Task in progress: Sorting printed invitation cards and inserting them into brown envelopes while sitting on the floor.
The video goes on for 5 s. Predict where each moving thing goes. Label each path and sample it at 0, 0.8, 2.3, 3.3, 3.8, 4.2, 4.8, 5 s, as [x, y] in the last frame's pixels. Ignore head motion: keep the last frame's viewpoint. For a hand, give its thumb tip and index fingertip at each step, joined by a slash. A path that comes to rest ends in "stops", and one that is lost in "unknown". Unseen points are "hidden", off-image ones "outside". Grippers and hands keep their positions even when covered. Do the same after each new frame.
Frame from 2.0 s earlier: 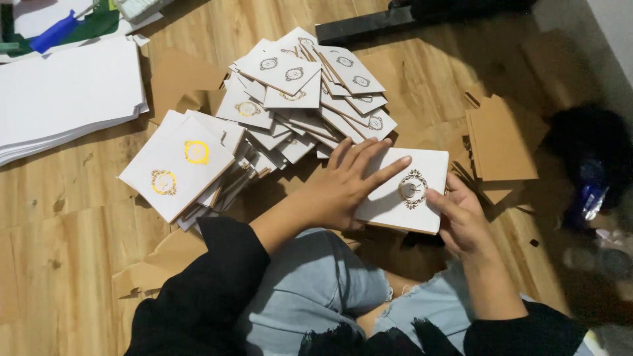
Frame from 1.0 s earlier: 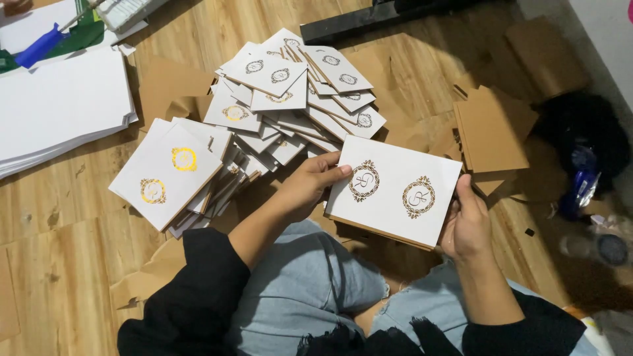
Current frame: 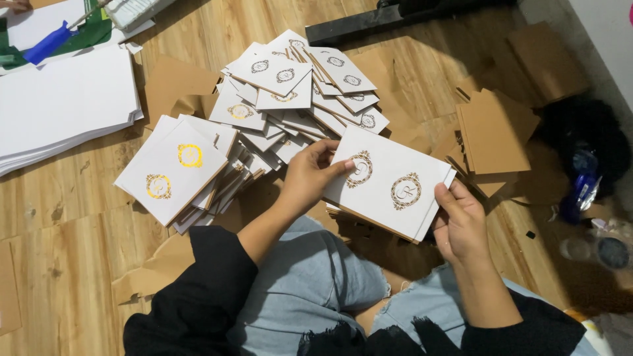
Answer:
white monogrammed cards (small bunch): [386, 182] [401, 181] [173, 168] [173, 168] [173, 168] [173, 168] hidden hidden
white monogrammed cards (pair): [271, 70] [271, 70] [274, 68] [382, 183] [402, 190] [400, 199] [161, 168] [161, 168]
left hand: [353, 164]/[344, 149] [172, 164]/[135, 146] [279, 86]/[288, 74] [331, 140]/[331, 138] [334, 150]/[344, 156] [380, 187]/[374, 182] [143, 154]/[81, 126] [275, 116]/[244, 71]
right hand: [442, 182]/[435, 181] [450, 182]/[447, 169] [398, 193]/[384, 196] [405, 202]/[414, 187] [438, 198]/[453, 176] [408, 188]/[427, 168] [424, 177]/[426, 164] [390, 195]/[395, 181]

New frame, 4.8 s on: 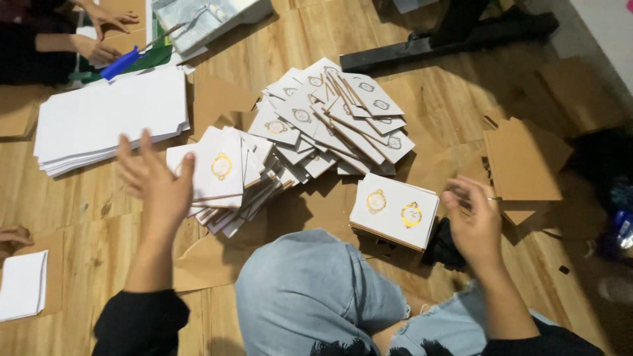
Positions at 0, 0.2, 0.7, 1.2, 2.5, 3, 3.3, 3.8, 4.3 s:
stack of white monogrammed cards: hidden [371, 95] [378, 95] [387, 97] [424, 205] [414, 207] stops
left hand: [192, 156]/[147, 129] [309, 131]/[286, 89] [368, 117]/[387, 110] [388, 118]/[403, 104] [406, 255]/[430, 234] [377, 201]/[376, 168] [370, 216]/[382, 175] [373, 213]/[388, 174] [390, 226]/[401, 169]
right hand: [447, 195]/[449, 183] [413, 212]/[418, 199] [388, 250]/[396, 221] [386, 244]/[397, 220] [434, 212]/[434, 214] [431, 230]/[441, 212] [428, 239]/[446, 211] [427, 231]/[440, 210] [421, 230]/[455, 197]

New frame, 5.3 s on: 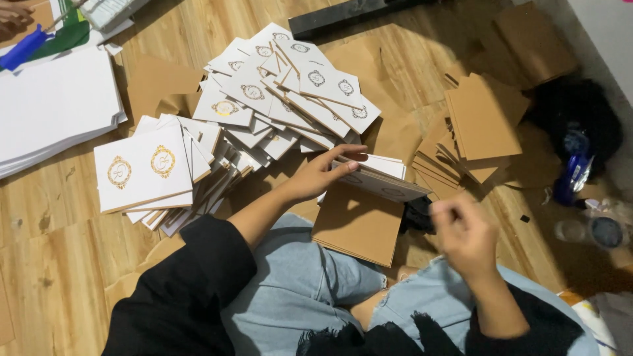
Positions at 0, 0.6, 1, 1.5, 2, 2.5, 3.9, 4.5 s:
stack of white monogrammed cards: [371, 198] [372, 198] [379, 189] [375, 187] [376, 187] [379, 189] [368, 187] [316, 166]
left hand: [359, 165]/[368, 148] [354, 167]/[363, 149] [358, 179]/[367, 161] [356, 176]/[365, 161] [356, 173]/[364, 157] [353, 169]/[365, 157] [341, 166]/[351, 156] [293, 145]/[279, 130]
right hand: [436, 208]/[433, 212] [409, 237]/[398, 216] [411, 210]/[432, 213] [402, 204]/[395, 196] [397, 205]/[392, 204] [397, 205]/[396, 191] [397, 193]/[415, 166] [433, 188]/[435, 166]

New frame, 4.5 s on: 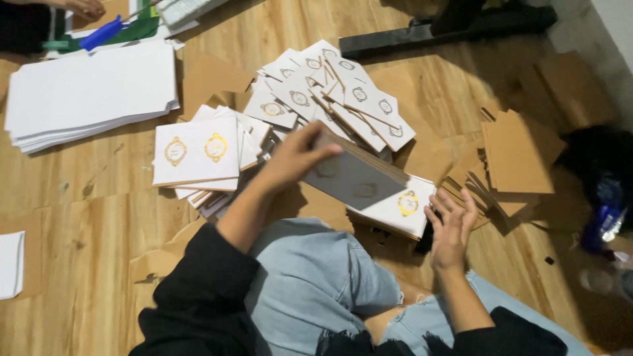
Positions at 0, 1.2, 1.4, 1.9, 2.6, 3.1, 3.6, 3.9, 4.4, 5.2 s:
stack of white monogrammed cards: [354, 173] [198, 143] stops
stack of white monogrammed cards: [374, 107] [374, 107] [374, 107] [377, 110] [379, 108] [418, 144] [409, 177] [398, 189] [405, 195] [411, 201]
left hand: [338, 150]/[324, 135] [362, 147]/[384, 127] [371, 162]/[387, 128] [373, 137]/[391, 130] [381, 136]/[394, 129] [408, 167]/[422, 159] [403, 171]/[404, 145] [347, 125]/[332, 108] [376, 168]/[361, 150] [372, 193]/[381, 158]
right hand: [463, 211]/[465, 191] [409, 210]/[421, 196] [409, 207]/[417, 194] [412, 205]/[414, 197] [412, 203]/[412, 198] [471, 199]/[439, 173] [436, 208]/[445, 202] [438, 209]/[449, 206] [454, 196]/[434, 194] [424, 222]/[442, 200]

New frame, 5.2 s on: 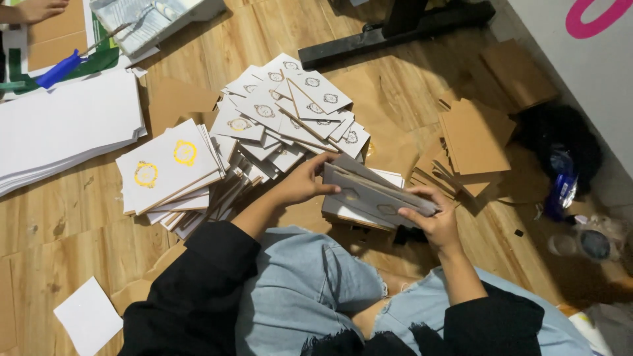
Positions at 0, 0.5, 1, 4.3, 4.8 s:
stack of white monogrammed cards: [378, 193] [368, 196] [377, 195] [171, 153] [171, 153]
thin white monogrammed sheet: [89, 315] [89, 315] [89, 315] hidden [180, 64]
left hand: [342, 191]/[346, 156] [338, 199]/[352, 166] [349, 198]/[359, 174] unknown
right hand: [395, 212]/[408, 188] [386, 221]/[396, 189] [386, 214]/[399, 193] [411, 187]/[420, 178] [460, 170]/[509, 149]

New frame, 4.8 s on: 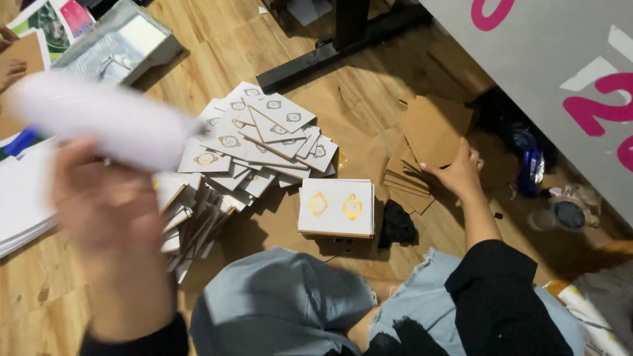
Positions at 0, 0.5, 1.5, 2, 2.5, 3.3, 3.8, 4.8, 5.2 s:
thin white monogrammed sheet: [104, 121] [251, 146] [325, 175] [355, 174] [349, 223] [340, 219] stops
brown cardboard piece: [432, 133] [338, 197] [300, 197] [300, 197] [300, 197] hidden hidden hidden hidden
left hand: [93, 137]/[79, 115] [239, 147]/[233, 146] [336, 194]/[333, 192] [288, 155]/[266, 145] [306, 205]/[308, 197] [300, 198]/[304, 191] [299, 201]/[303, 194] [299, 203]/[284, 184] [301, 199]/[301, 188]
right hand: [421, 165]/[465, 137] [368, 235]/[364, 179] [341, 189]/[344, 193] [391, 185]/[401, 186] [380, 220]/[385, 222] [371, 215]/[374, 215] [369, 214]/[373, 217] [366, 210]/[366, 190] [366, 211]/[366, 190]

